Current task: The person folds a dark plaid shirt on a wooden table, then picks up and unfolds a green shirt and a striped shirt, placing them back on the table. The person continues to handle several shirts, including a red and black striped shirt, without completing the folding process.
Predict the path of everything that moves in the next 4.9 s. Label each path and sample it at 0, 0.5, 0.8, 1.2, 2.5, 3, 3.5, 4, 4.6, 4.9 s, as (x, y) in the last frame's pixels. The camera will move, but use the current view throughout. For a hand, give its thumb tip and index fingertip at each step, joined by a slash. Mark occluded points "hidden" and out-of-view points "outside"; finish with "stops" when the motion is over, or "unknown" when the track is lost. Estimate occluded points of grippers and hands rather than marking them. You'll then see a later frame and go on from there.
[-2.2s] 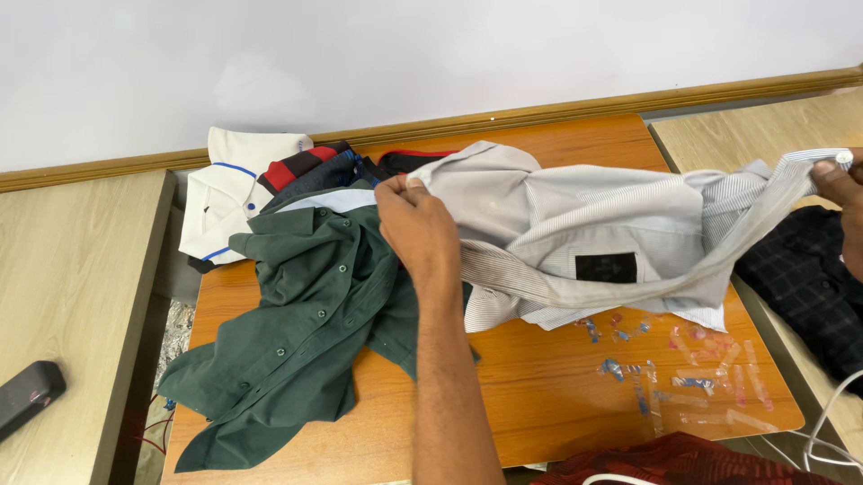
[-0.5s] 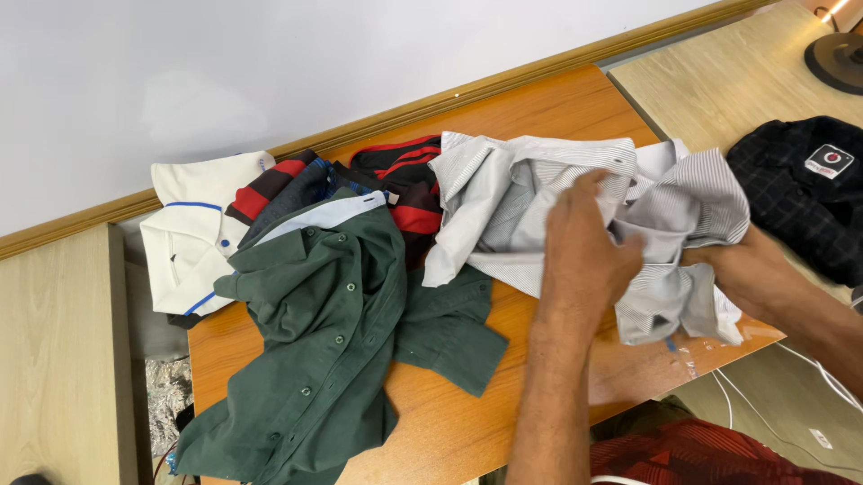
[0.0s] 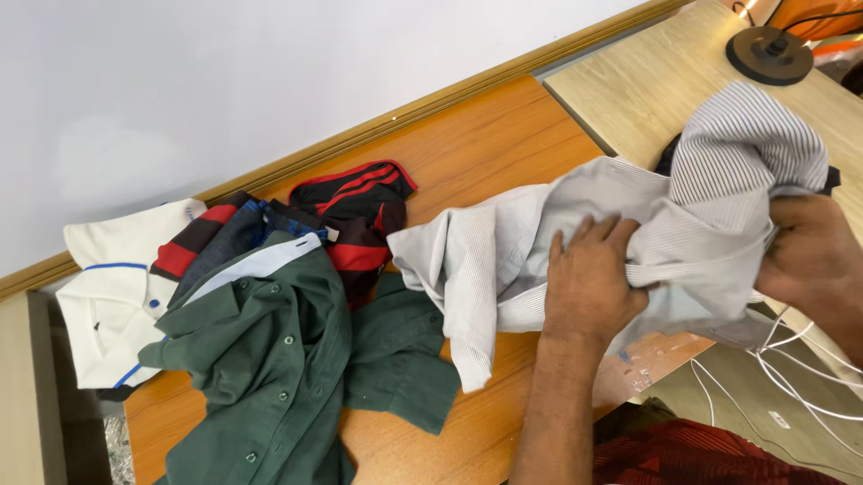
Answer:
white and grey pinstriped shirt: (634, 236) (636, 162) (639, 164) (657, 162) (634, 200) (630, 59) (572, 85) stops
dark green button-up shirt: (276, 364) (276, 364) (276, 364) (276, 364) (276, 364) (276, 364) (276, 364) (290, 379) (295, 370) (350, 337)
left hand: (657, 284)/(634, 210) (588, 126)/(566, 128) (705, 153)/(667, 169) (582, 200)/(533, 178) (625, 179)/(574, 179) (447, 291)/(416, 292) (377, 377)/(301, 356) (351, 364)/(324, 347) (315, 315)/(323, 332) (351, 235)/(366, 249)
right hand: (731, 187)/(692, 177) (733, 226)/(677, 151) (675, 195)/(654, 184) (683, 177)/(672, 154) (651, 185)/(630, 170) (685, 67)/(655, 81) (586, 269)/(576, 266) (583, 330)/(565, 299) (578, 330)/(562, 301) (549, 328)/(526, 260)

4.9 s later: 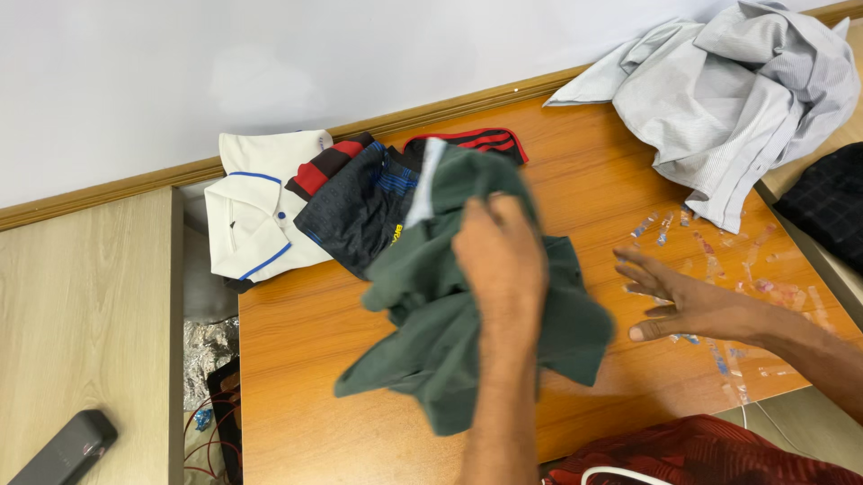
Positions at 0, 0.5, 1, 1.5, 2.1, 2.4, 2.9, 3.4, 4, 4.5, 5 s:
dark green button-up shirt: (465, 290) (678, 247) (738, 238) (826, 159) (750, 84) stops
blue and black Brazil jersey: (357, 209) (357, 209) (357, 209) (357, 209) (387, 207) (385, 213) (391, 201) (675, 197) (711, 224) (774, 218) (760, 226)
left hand: (496, 193)/(498, 211) (695, 287)/(615, 182) (744, 201)/(704, 200) (732, 202)/(687, 178) (451, 270)/(434, 251) (450, 276)/(422, 256) (444, 227)/(429, 216) (738, 219)/(699, 246) (712, 278)/(625, 210) (711, 206)/(687, 209) (804, 237)/(782, 195)
right hand: (640, 332)/(625, 261) (736, 209)/(709, 198) (826, 191)/(770, 195) (861, 116)/(825, 122) (690, 312)/(676, 287) (689, 329)/(672, 296) (679, 319)/(666, 287) (716, 180)/(680, 193) (720, 242)/(722, 218) (792, 212)/(776, 177) (819, 202)/(809, 191)

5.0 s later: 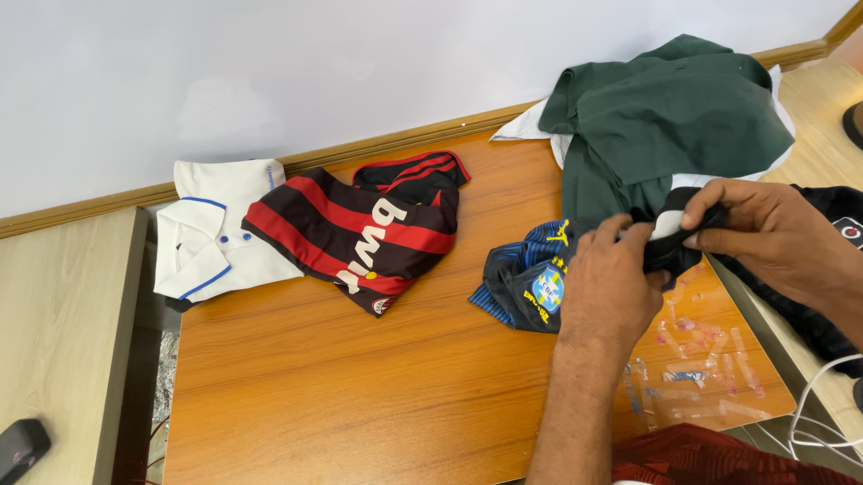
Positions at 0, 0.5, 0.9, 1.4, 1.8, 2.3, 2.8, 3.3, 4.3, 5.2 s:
blue and black Brazil jersey: (573, 263) (592, 281) (618, 278) (636, 282) (635, 274) (710, 204) (680, 287) (728, 103) (703, 116) (703, 116)
red and black striped jersey: (361, 232) (361, 232) (361, 232) (361, 232) (361, 232) (361, 232) (361, 232) (361, 232) (360, 228) (515, 270)
left hand: (664, 274)/(646, 233) (657, 258)/(642, 265) (611, 222)/(596, 251) (542, 269)/(528, 273) (613, 204)/(630, 219) (723, 295)/(646, 252) (715, 226)/(668, 211) (527, 256)/(511, 253) (411, 291)/(396, 289) (514, 249)/(496, 261)
right hand: (695, 240)/(684, 228) (683, 276)/(655, 245) (677, 246)/(672, 234) (687, 272)/(685, 244) (667, 295)/(655, 209) (754, 211)/(722, 190) (711, 265)/(687, 236) (797, 127)/(811, 107) (622, 349)/(612, 320) (614, 246)/(593, 255)

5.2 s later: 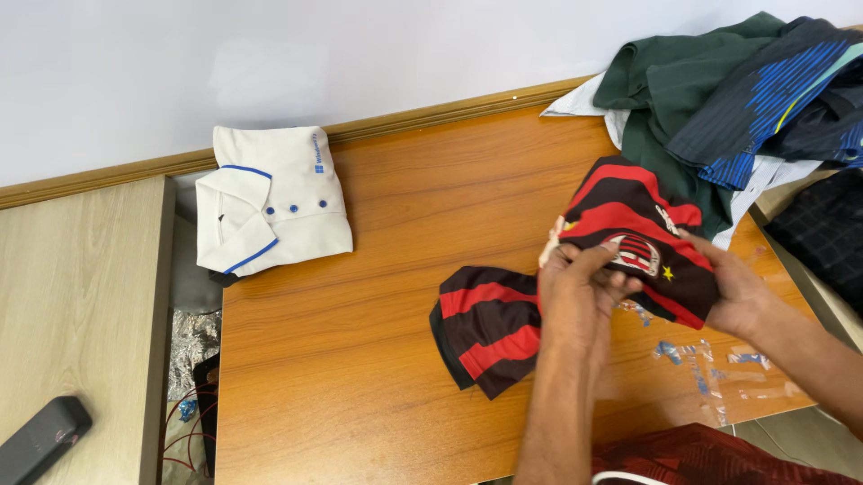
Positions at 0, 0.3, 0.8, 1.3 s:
red and black striped jersey: (593, 263) (637, 246) (686, 288) (687, 279)
left hand: (608, 243)/(583, 255) (559, 228)/(539, 222) (722, 290)/(697, 248) (670, 182)/(655, 204)
right hand: (683, 237)/(657, 246) (768, 191)/(759, 184) (732, 254)/(718, 237) (748, 245)/(742, 233)

